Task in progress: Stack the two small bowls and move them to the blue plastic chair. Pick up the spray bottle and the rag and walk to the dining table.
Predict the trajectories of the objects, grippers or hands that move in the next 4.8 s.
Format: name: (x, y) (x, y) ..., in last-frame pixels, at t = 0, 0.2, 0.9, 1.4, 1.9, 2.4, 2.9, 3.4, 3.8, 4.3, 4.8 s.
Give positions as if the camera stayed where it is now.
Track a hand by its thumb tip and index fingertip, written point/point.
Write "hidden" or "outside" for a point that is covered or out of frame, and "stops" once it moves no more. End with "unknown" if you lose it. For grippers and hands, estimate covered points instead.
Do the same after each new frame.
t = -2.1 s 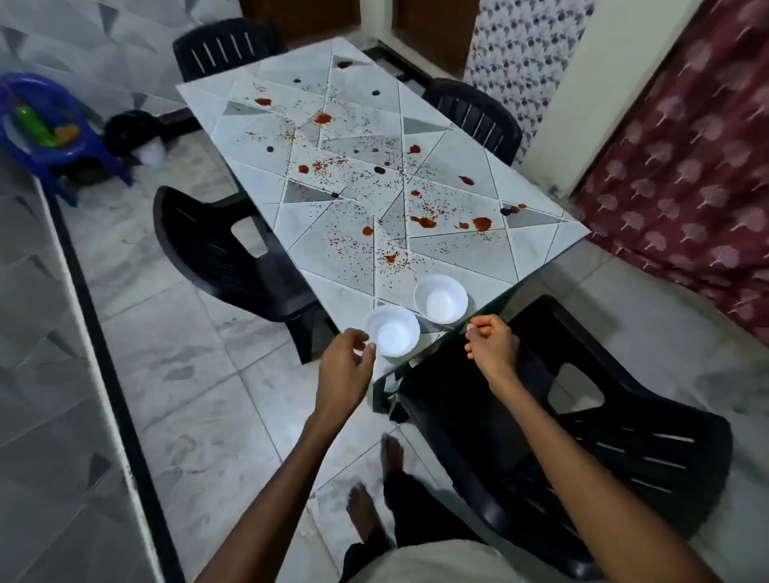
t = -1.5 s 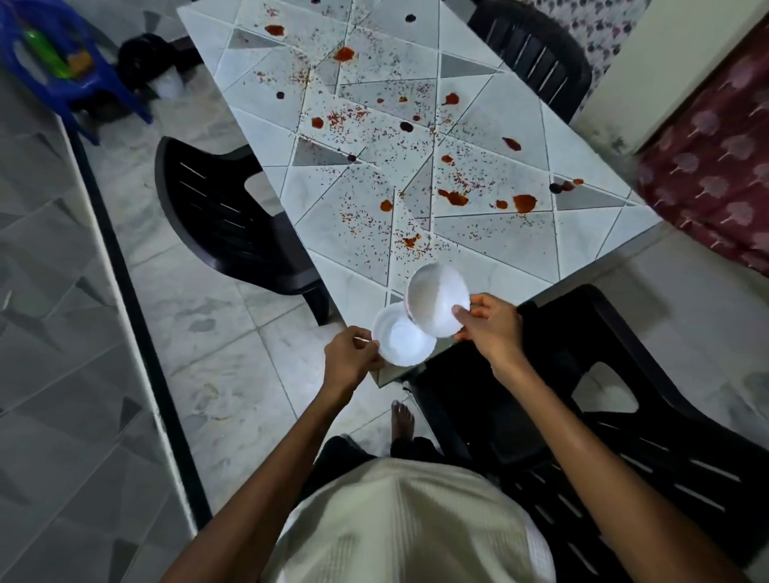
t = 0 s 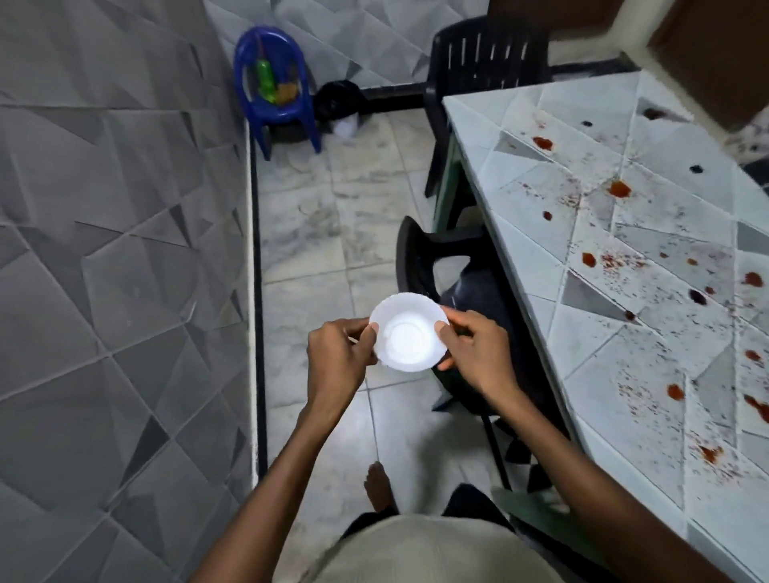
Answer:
small white bowl: (408, 332) (352, 271) (259, 65) (243, 6) (255, 25) (265, 87) (265, 101) (259, 85) stops
green spray bottle with pink nozzle: (266, 78) (266, 78) (266, 78) (266, 78) (266, 78) (266, 78) (266, 78) (266, 78) (271, 76) (270, 74) (265, 49)
orange patterned rag: (286, 93) (286, 93) (286, 93) (286, 93) (286, 93) (286, 93) (286, 93) (286, 93) (290, 94) (288, 93) (284, 61)
left hand: (371, 325)/(380, 329) (315, 268)/(327, 276) (236, 57)/(238, 55) (226, 5)/(228, 4) (244, 23)/(243, 21) (255, 86)/(256, 87) (256, 95)/(254, 95) (257, 81)/(249, 82) (273, 70)/(266, 65) (271, 65)/(267, 63) (267, 39)/(262, 32)
right hand: (442, 324)/(437, 306) (383, 266)/(379, 253) (280, 63)/(282, 60) outside (269, 21)/(267, 20) (273, 83)/(274, 88) (276, 102)/(275, 102) (282, 93)/(285, 99) (290, 96)/(302, 94) (282, 93)/(292, 96) (281, 56)/(289, 64)

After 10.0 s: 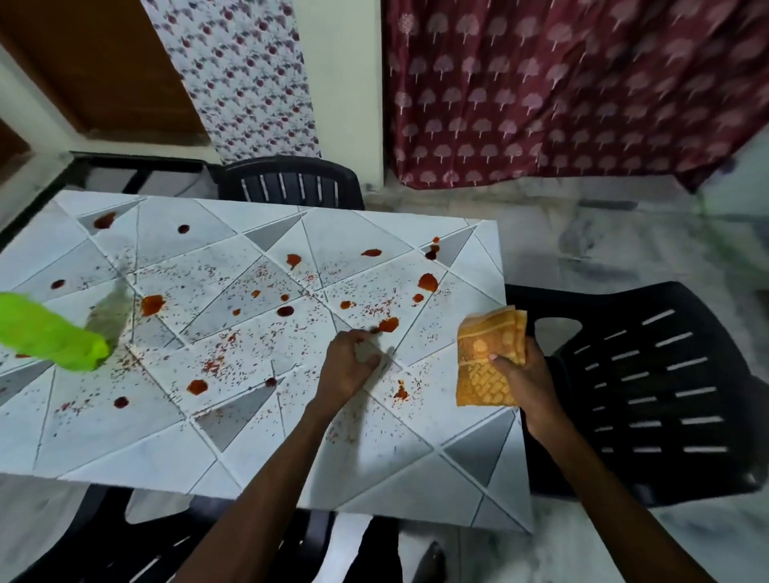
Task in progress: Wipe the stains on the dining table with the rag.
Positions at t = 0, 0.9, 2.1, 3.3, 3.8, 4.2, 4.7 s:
orange patterned rag: (490, 357) (426, 252) (327, 250) (259, 303) (376, 268) (346, 296) (320, 312)
left hand: (381, 358)/(376, 347) (369, 288)/(359, 269) (299, 289)/(288, 277) (244, 316)/(217, 299) (239, 322)/(238, 314) (262, 344)/(260, 338) (282, 370)/(265, 340)
right hand: (489, 360)/(499, 340) (427, 268)/(430, 250) (328, 249)/(321, 237) (255, 302)/(247, 290) (377, 270)/(374, 254) (338, 292)/(339, 281) (326, 310)/(320, 300)

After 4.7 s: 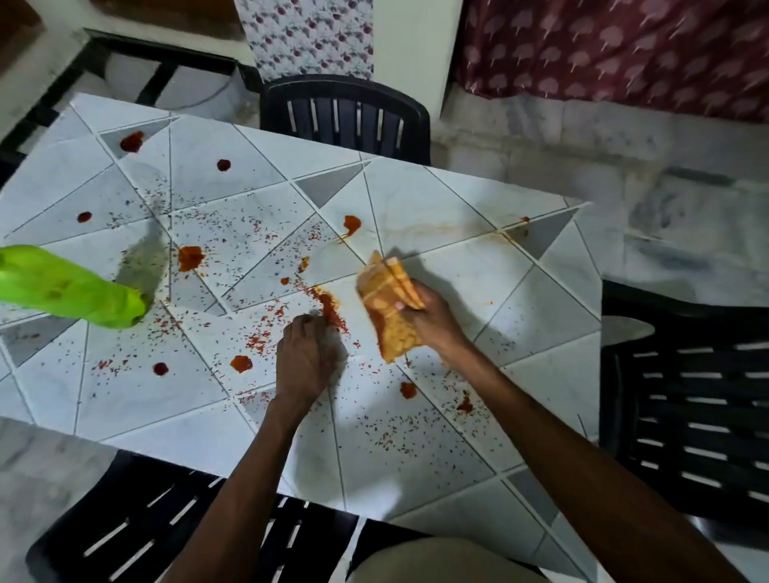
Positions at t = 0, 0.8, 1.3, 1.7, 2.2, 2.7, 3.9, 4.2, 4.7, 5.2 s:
orange patterned rag: (389, 305) (545, 321) (411, 347) (542, 313) (368, 294) (460, 362) (453, 362) (537, 413) (351, 383) (514, 479)
left hand: (337, 359)/(319, 323) (391, 383)/(373, 357) (356, 390)/(347, 364) (356, 380)/(349, 359) (342, 373)/(339, 352) (357, 385)/(348, 355) (352, 391)/(344, 362) (350, 395)/(346, 365) (325, 397)/(326, 375) (346, 421)/(341, 402)
right hand: (397, 305)/(390, 289) (547, 322)/(541, 299) (420, 348)/(411, 332) (547, 323)/(543, 299) (368, 284)/(362, 270) (464, 365)/(462, 347) (460, 367)/(457, 345) (539, 416)/(535, 399) (355, 388)/(354, 358) (515, 481)/(520, 455)

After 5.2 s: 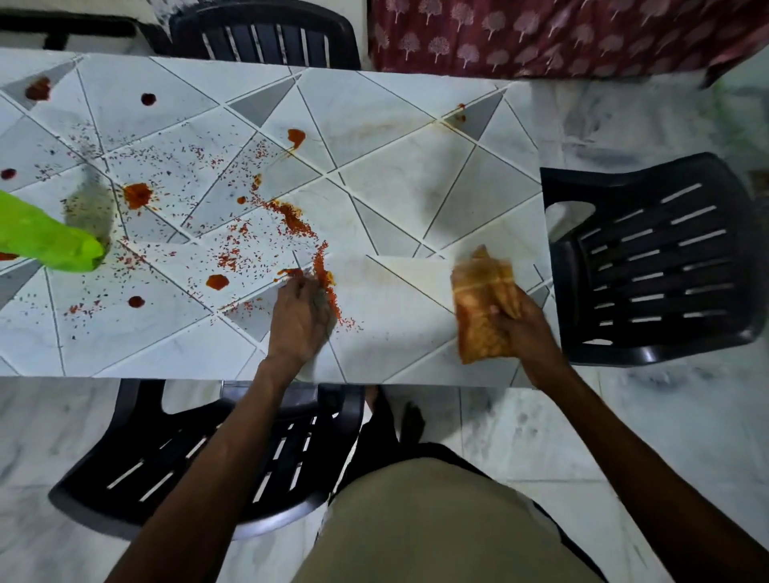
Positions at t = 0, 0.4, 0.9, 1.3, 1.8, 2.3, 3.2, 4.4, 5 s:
orange patterned rag: (483, 305) (461, 332) (256, 290) (277, 290) (262, 291) (217, 267) (190, 228) (167, 201) (325, 135)
left hand: (329, 300)/(321, 290) (311, 341)/(297, 310) (209, 334)/(192, 308) (182, 326)/(165, 298) (185, 329)/(166, 297) (161, 286)/(167, 284) (150, 244)/(156, 236) (150, 249)/(155, 233) (147, 234)/(158, 237)
right hand: (483, 306)/(484, 285) (454, 336)/(461, 316) (257, 293)/(264, 266) (280, 298)/(286, 276) (256, 276)/(270, 271) (210, 265)/(226, 254) (188, 223)/(190, 204) (160, 191)/(160, 181) (326, 137)/(326, 129)

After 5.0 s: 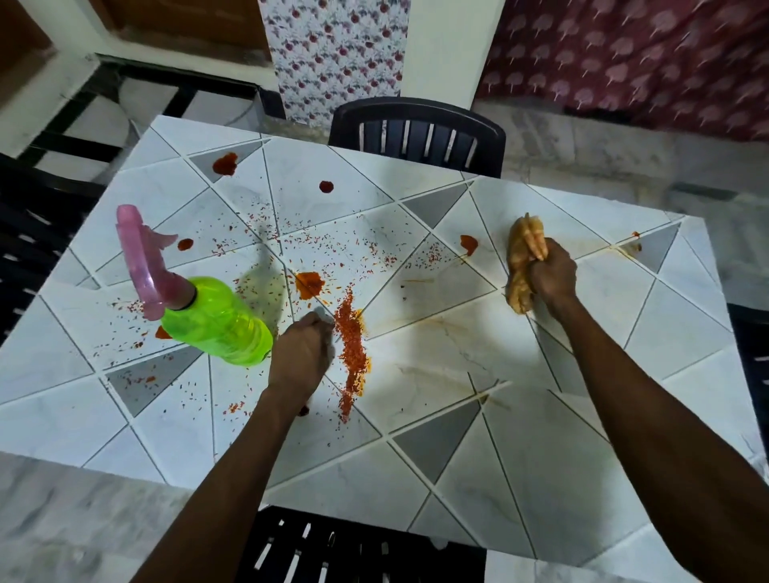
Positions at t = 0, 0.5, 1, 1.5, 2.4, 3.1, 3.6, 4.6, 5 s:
orange patterned rag: (524, 260) (358, 279) (482, 257) (512, 201) (461, 174) (390, 247) (381, 280) (359, 367) (449, 455)
left hand: (329, 340)/(329, 339) (323, 344)/(327, 333) (364, 299)/(360, 313) (381, 285)/(379, 274) (365, 293)/(363, 287) (312, 329)/(315, 325) (313, 338)/(314, 335) (296, 420)/(278, 404) (312, 455)/(277, 391)
right hand: (530, 265)/(521, 252) (357, 269)/(356, 252) (491, 258)/(487, 239) (518, 198)/(512, 189) (468, 177)/(459, 168) (403, 244)/(388, 234) (386, 277)/(372, 258) (351, 359)/(356, 344) (451, 463)/(455, 437)

